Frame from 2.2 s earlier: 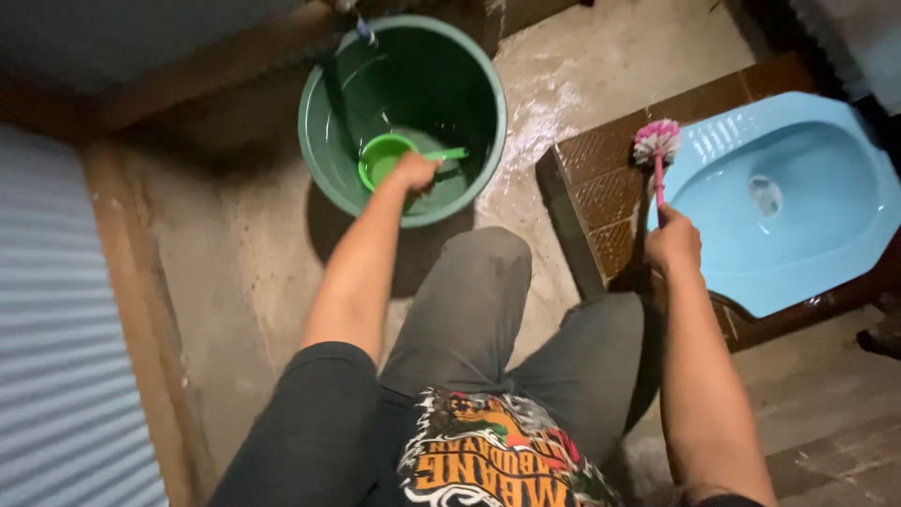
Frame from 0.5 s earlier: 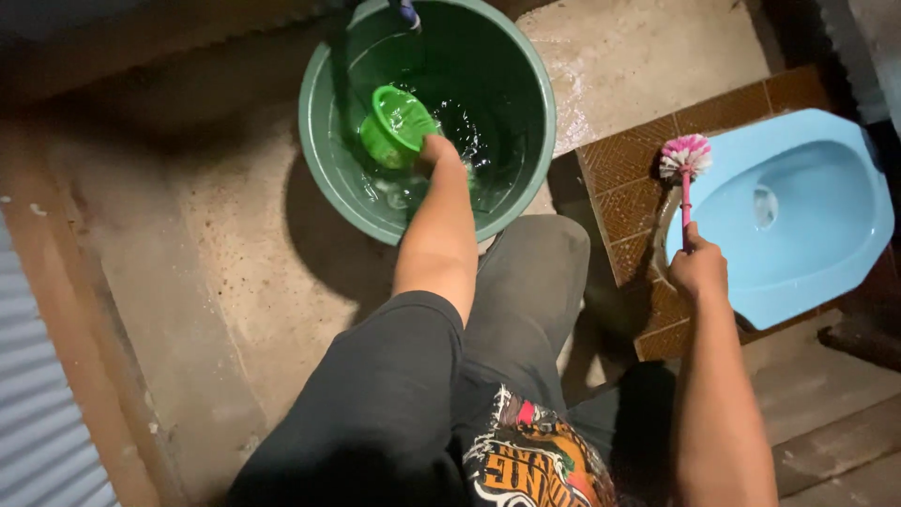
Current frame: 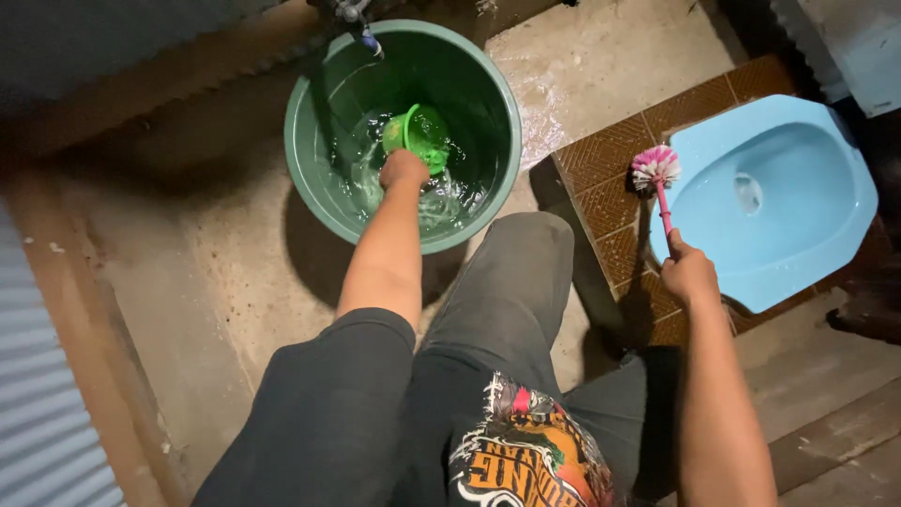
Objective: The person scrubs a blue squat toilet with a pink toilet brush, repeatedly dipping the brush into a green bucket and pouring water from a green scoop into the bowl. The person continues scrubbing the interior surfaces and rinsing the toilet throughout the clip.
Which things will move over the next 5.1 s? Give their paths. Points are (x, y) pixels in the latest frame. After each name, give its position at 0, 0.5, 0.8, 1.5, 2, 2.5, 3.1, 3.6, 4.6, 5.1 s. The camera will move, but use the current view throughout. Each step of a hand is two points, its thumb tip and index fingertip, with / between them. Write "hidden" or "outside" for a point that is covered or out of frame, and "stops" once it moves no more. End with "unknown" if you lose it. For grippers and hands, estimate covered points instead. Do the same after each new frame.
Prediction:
green plastic water scoop: (417, 138) (431, 132) (424, 118) (586, 77) (693, 157) (718, 199) (738, 216) (753, 204) (842, 173) (807, 201)
pink toilet brush: (659, 187) (701, 169) (736, 181) (736, 240) (725, 267) (736, 270) (745, 270) (738, 271) (732, 272) (732, 265)
left hand: (422, 164)/(398, 158) (422, 155)/(413, 157) (415, 162)/(410, 167) (533, 126)/(536, 125) (659, 157)/(646, 163) (704, 201)/(678, 182) (714, 221)/(690, 198) (724, 205)/(705, 194) (788, 169)/(785, 169) (738, 185)/(753, 187)
right hand: (670, 258)/(673, 231) (686, 261)/(698, 235) (703, 264)/(721, 242) (684, 293)/(712, 268) (686, 309)/(704, 287) (697, 316)/(711, 293) (709, 311)/(716, 283) (707, 317)/(712, 291) (705, 323)/(710, 295) (706, 317)/(713, 281)

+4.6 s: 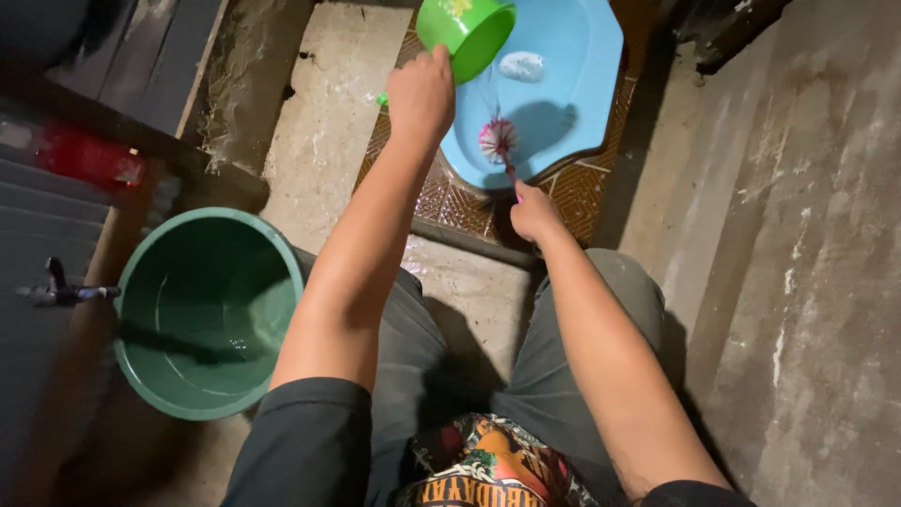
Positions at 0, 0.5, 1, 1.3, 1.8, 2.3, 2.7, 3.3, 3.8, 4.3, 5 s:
green plastic water scoop: (466, 32) (476, 68) (438, 80) (397, 80) (202, 240) (217, 303) (245, 303) (184, 282) (266, 137) (395, 121) (429, 64)
pink toilet brush: (504, 155) (500, 150) (496, 152) (487, 150) (478, 145) (473, 139) (468, 149) (475, 144) (485, 146) (484, 154) (482, 157)
left hand: (435, 67)/(437, 68) (429, 107)/(439, 97) (404, 132)/(411, 115) (385, 130)/(379, 124) (237, 283)/(243, 284) (250, 314)/(251, 315) (268, 315)/(265, 314) (213, 312)/(221, 313) (283, 179)/(295, 180) (396, 153)/(394, 146) (422, 115)/(421, 103)
right hand: (525, 207)/(518, 182) (524, 202)/(509, 170) (519, 203)/(504, 166) (512, 202)/(498, 171) (498, 190)/(496, 166) (484, 182)/(485, 163) (479, 193)/(486, 169) (482, 193)/(493, 166) (489, 202)/(503, 174) (486, 207)/(502, 179) (486, 210)/(500, 183)

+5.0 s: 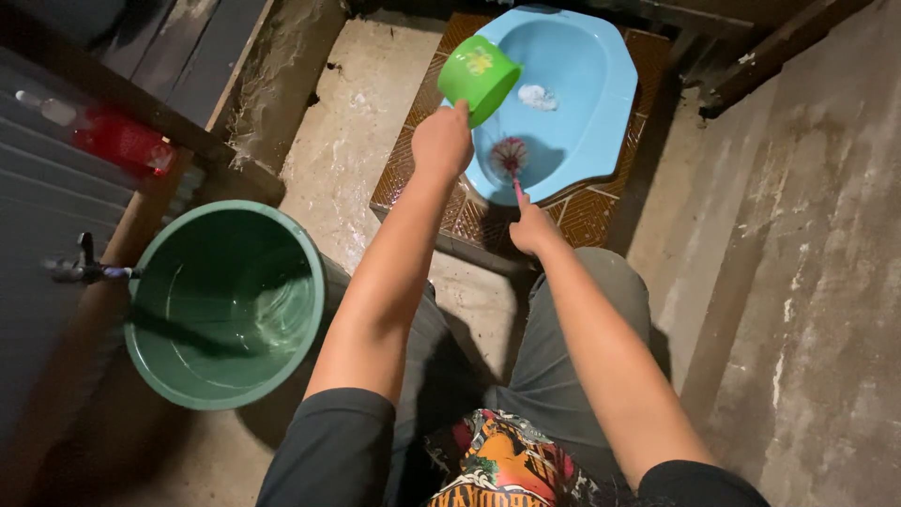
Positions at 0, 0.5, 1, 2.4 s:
green plastic water scoop: (479, 79) (454, 74) (262, 168) (269, 287)
pink toilet brush: (512, 172) (513, 167) (502, 160) (517, 150)
left hand: (460, 127)/(459, 116) (423, 130)/(429, 123) (278, 225)/(279, 218) (333, 172)/(327, 163)
right hand: (513, 222)/(526, 198) (522, 211)/(523, 188) (510, 212)/(509, 189) (539, 201)/(529, 171)

